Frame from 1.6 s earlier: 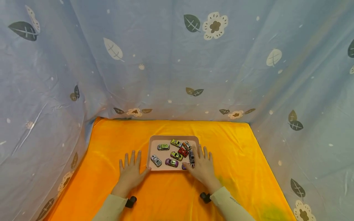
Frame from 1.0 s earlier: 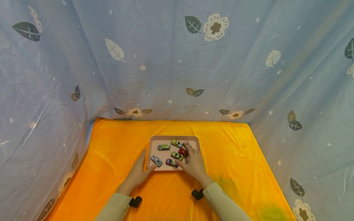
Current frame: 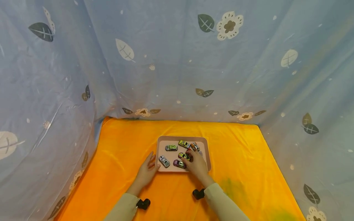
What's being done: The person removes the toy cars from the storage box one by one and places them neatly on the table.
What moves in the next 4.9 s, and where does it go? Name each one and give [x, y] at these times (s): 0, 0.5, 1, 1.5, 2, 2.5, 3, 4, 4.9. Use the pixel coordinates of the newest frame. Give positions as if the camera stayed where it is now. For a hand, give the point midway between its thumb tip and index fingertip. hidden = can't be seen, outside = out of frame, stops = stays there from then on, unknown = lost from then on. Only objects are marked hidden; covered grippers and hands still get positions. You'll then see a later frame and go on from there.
yellow and black toy car: [184, 156] [184, 157] [184, 157] [184, 158] [187, 155] [224, 147] [224, 153] stops
right hand: [185, 157] [185, 157] [185, 159] [185, 159] [188, 155] [225, 149] [226, 155] [226, 150] [201, 156]

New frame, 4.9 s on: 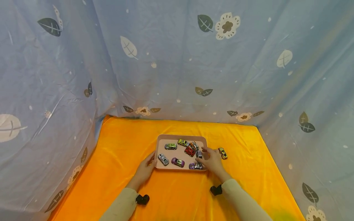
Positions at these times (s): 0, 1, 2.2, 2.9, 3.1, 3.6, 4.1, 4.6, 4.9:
silver and black toy car: [199, 155] [199, 155] [201, 151] [220, 147] [226, 147] [231, 149] [230, 151] [227, 151] [227, 152]
right hand: [200, 154] [199, 156] [201, 151] [221, 147] [227, 147] [232, 149] stops

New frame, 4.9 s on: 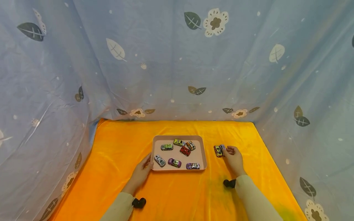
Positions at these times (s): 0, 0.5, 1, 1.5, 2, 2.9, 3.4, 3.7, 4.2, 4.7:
purple and white toy car: [193, 166] [193, 166] [193, 166] [193, 166] [193, 166] [193, 166] [193, 166] [192, 165] [193, 163] [207, 151]
right hand: [227, 149] [229, 148] [217, 146] [203, 153] [198, 160] [196, 164] [196, 164] [195, 166] [196, 165] [210, 155]

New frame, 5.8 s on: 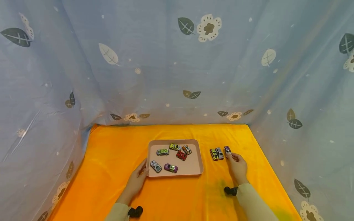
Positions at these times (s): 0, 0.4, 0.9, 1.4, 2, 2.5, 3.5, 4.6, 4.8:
right hand: [231, 154] [229, 154] [229, 155] [229, 154] [231, 153] [218, 149] [186, 151] [184, 157] [184, 157]

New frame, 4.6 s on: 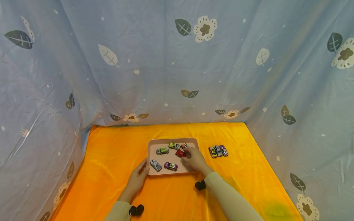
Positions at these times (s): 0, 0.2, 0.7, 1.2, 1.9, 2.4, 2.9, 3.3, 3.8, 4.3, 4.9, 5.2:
red toy car: [181, 153] [181, 153] [181, 154] [182, 152] [220, 149] [234, 148] [232, 147] [229, 147] stops
right hand: [183, 155] [183, 155] [182, 157] [183, 155] [221, 151] [236, 150] [234, 150] [232, 150] [233, 150] [234, 150] [236, 148] [218, 142]

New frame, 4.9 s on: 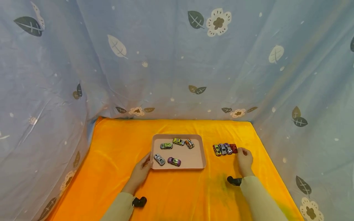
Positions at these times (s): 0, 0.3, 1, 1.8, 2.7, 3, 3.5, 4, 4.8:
orange and white toy car: [189, 144] [189, 144] [189, 144] [190, 144] [190, 145] [190, 144] [196, 141] [220, 145] [243, 149]
right hand: [242, 148] [223, 140] [195, 141] [191, 144] [190, 147] [191, 147] [196, 142] [221, 146] [246, 149]

